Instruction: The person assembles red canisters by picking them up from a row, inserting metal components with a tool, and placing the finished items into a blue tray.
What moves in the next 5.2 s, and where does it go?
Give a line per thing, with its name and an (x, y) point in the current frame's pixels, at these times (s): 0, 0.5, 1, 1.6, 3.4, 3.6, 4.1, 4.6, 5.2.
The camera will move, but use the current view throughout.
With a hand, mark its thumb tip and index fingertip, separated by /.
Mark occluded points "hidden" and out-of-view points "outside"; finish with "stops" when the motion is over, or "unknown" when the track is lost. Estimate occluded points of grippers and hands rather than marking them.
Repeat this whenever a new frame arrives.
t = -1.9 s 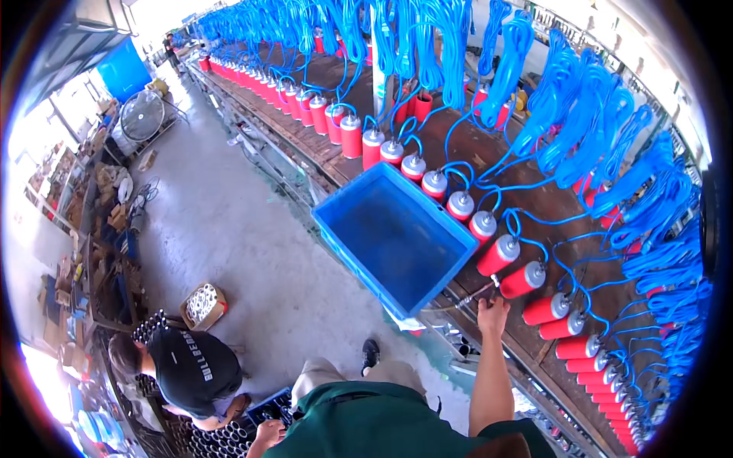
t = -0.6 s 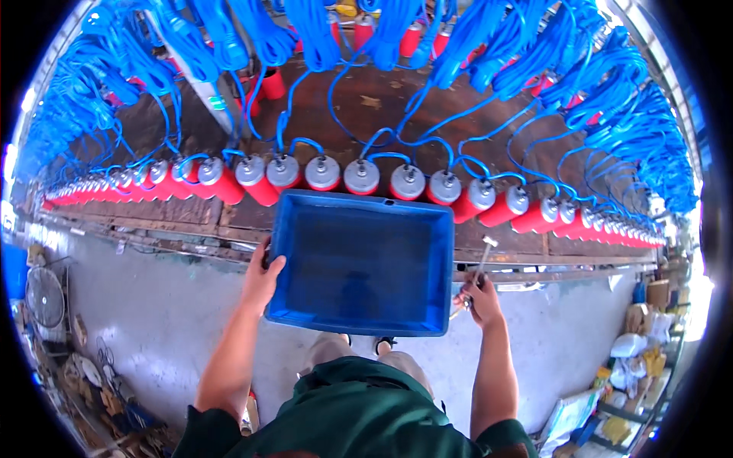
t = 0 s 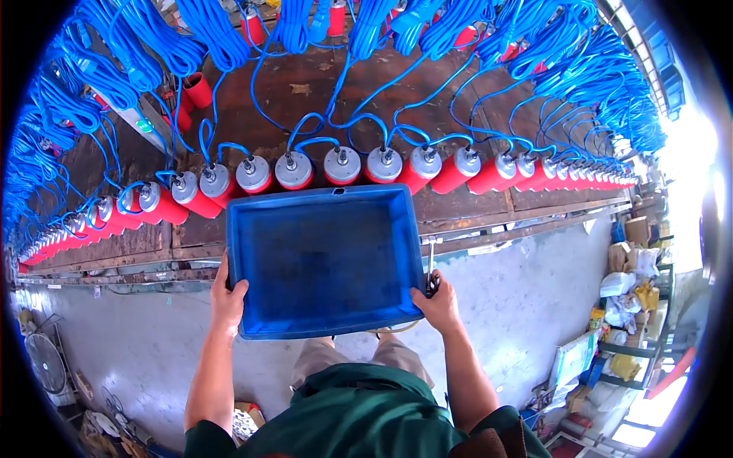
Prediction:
blue plastic tray: (325, 263) (370, 253) (419, 242) (440, 235) (445, 243) (450, 239) (458, 238) stops
metal air nozzle with hose: (431, 266) (488, 254) (531, 244) (539, 241) (589, 191) (556, 201) (545, 193) (555, 201) (555, 201)
thin metal tube tool: hidden hidden hidden hidden hidden hidden hidden (548, 278) (521, 311)
left hand: (243, 281)/(230, 247) (297, 280)/(281, 247) (363, 265)/(347, 232) (391, 255)/(373, 223) (389, 303)/(361, 294) (395, 312)/(366, 304) (404, 321)/(376, 314) (282, 258)/(254, 253) (205, 193)/(170, 178)
right hand: (413, 289)/(426, 286) (460, 274)/(469, 273) (503, 260)/(509, 263) (515, 255)/(518, 254) (577, 201)/(577, 196) (544, 207)/(545, 206) (536, 200)/(538, 196) (545, 261)/(545, 272) (496, 335)/(497, 337)

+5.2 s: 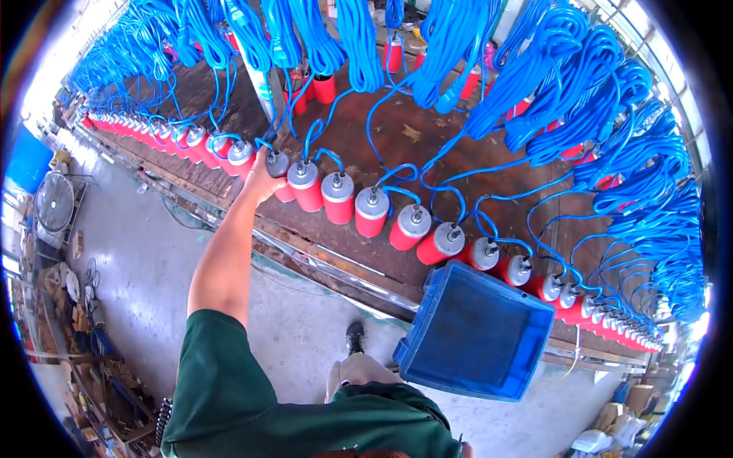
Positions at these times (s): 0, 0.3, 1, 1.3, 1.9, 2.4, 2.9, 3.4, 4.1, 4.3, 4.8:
red canister with grey cap: (281, 177) (275, 182) (374, 328) (427, 327) (432, 322) stops
thin metal tube tool: (494, 423) (468, 431) (491, 423) (491, 392) (469, 341) (460, 340) (462, 339) (464, 339) (459, 336) (465, 338) (467, 338)
left hand: (288, 178)/(265, 147) (285, 185)/(263, 164) (319, 308)/(321, 293) (371, 295)/(370, 288) (376, 283)/(387, 284) (382, 285)/(392, 284) (384, 286)/(395, 284) (386, 286)/(397, 285) (384, 282)/(395, 281) stops
right hand: (460, 432)/(459, 434) (455, 438)/(455, 438) (495, 431)/(501, 425) (499, 400)/(497, 393) (486, 351)/(484, 343) (480, 345)/(475, 339) (490, 339)/(474, 350) (492, 337)/(476, 354) (482, 334)/(474, 336) (483, 340)/(479, 329) (479, 342)/(482, 326)

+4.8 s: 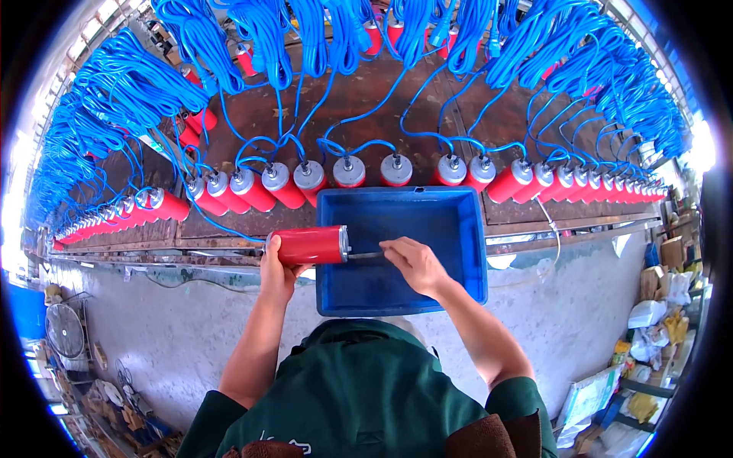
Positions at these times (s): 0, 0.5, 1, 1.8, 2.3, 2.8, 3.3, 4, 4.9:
metal air nozzle with hose: (549, 216) (549, 216) (549, 216) (549, 216) (546, 215) (541, 232) (488, 284) (418, 280) (549, 242)
red canister with grey cap: (307, 245) (308, 244) (309, 244) (311, 239) (298, 242) (302, 240) (307, 241) (311, 241) (347, 242)
thin metal tube tool: (369, 255) (370, 254) (369, 256) (371, 250) (365, 248) (370, 246) (375, 246) (375, 246) (408, 255)
left hand: (275, 234)/(292, 232) (274, 233)/(292, 230) (276, 232)/(291, 230) (277, 228)/(293, 226) (259, 236)/(272, 233) (263, 232)/(277, 231) (272, 232)/(284, 230) (277, 231)/(296, 230) (323, 229)/(312, 228)
right hand: (386, 254)/(378, 238) (380, 245)/(378, 244) (383, 241)/(387, 262) (383, 261)/(382, 244) (540, 218)/(546, 209) (539, 224)/(544, 221) (481, 255)/(477, 245) (415, 235)/(404, 239) (558, 217)/(560, 192)

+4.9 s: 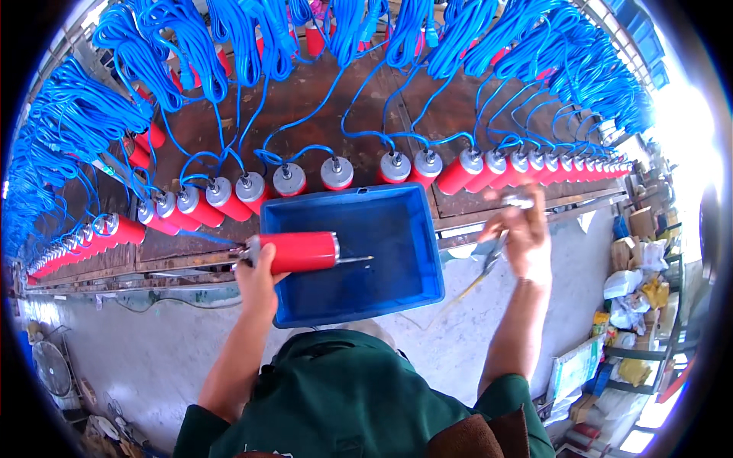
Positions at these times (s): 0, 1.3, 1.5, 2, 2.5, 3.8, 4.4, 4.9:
metal air nozzle with hose: (503, 235) (470, 213) stops
red canister with grey cap: (294, 252) (325, 240) (325, 240) (325, 240) (325, 240) (327, 240) (326, 237) (312, 239)
thin metal tube tool: (355, 260) (370, 268) (370, 268) (370, 268) (370, 268) (372, 267) (371, 266) (365, 262)
left hand: (269, 241)/(260, 240) (314, 267)/(308, 253) (319, 278)/(315, 261) (330, 297)/(331, 279) (328, 298)/(330, 281) (326, 248)/(344, 227) (322, 250)/(343, 224) (304, 258)/(330, 217)
right hand: (511, 207)/(513, 181) (451, 235)/(455, 222) (437, 256)/(441, 240) (441, 256)/(441, 240) (441, 255)/(441, 239) (439, 254)/(439, 239) stops

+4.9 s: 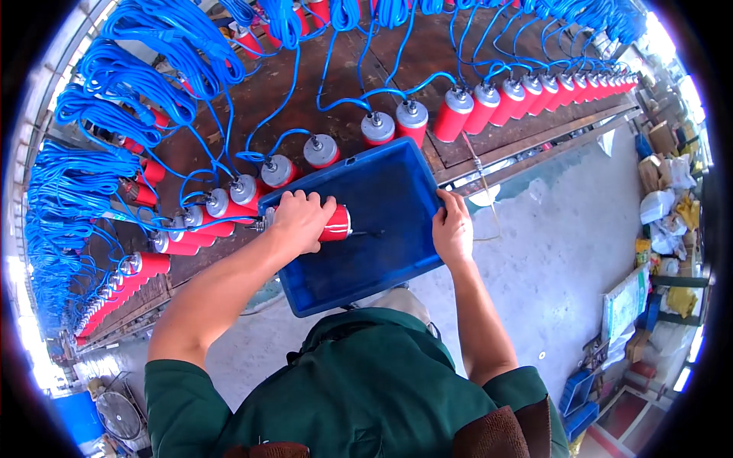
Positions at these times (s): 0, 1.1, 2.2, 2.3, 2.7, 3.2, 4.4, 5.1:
red canister with grey cap: (312, 223) (271, 256) (282, 247) (281, 246) (281, 245) (275, 251) stops
thin metal tube tool: (368, 234) (325, 241) (338, 229) (344, 224) (342, 224) (320, 243) (311, 246) (300, 235)
left hand: (312, 244)/(328, 198) (290, 266)/(282, 223) (291, 256)/(287, 215) (291, 253)/(287, 214) (289, 249)/(287, 214) (286, 256)/(278, 223) (284, 266)/(279, 224) (284, 263)/(281, 223)
right hand: (445, 206)/(441, 190) (342, 236)/(340, 226) (356, 223)/(356, 215) (363, 224)/(365, 216) (357, 203)/(350, 211) (339, 248)/(335, 230) (325, 248)/(321, 235) (289, 245)/(304, 223)

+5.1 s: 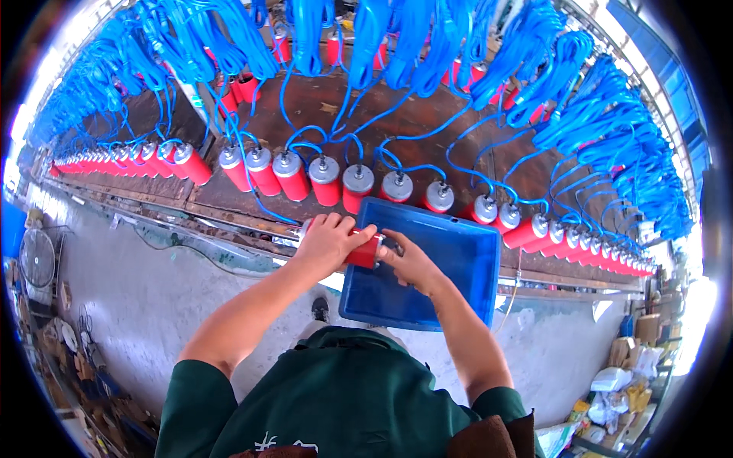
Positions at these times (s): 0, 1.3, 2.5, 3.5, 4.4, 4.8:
red canister with grey cap: (347, 245) (207, 206) (219, 171) (217, 171) (217, 167) (215, 165)
thin metal tube tool: (393, 250) (451, 290) (438, 282) (451, 304) (442, 305) (422, 298)
left hand: (345, 259)/(374, 228) (213, 209)/(192, 186) (252, 186)/(243, 188) (232, 186)/(212, 172) (232, 181)/(214, 175) (255, 172)/(240, 144)
right hand: (375, 250)/(384, 239) (434, 278)/(442, 270) (422, 269)/(428, 263) (436, 290)/(438, 285) (432, 297)/(431, 294) (420, 293)/(419, 288)

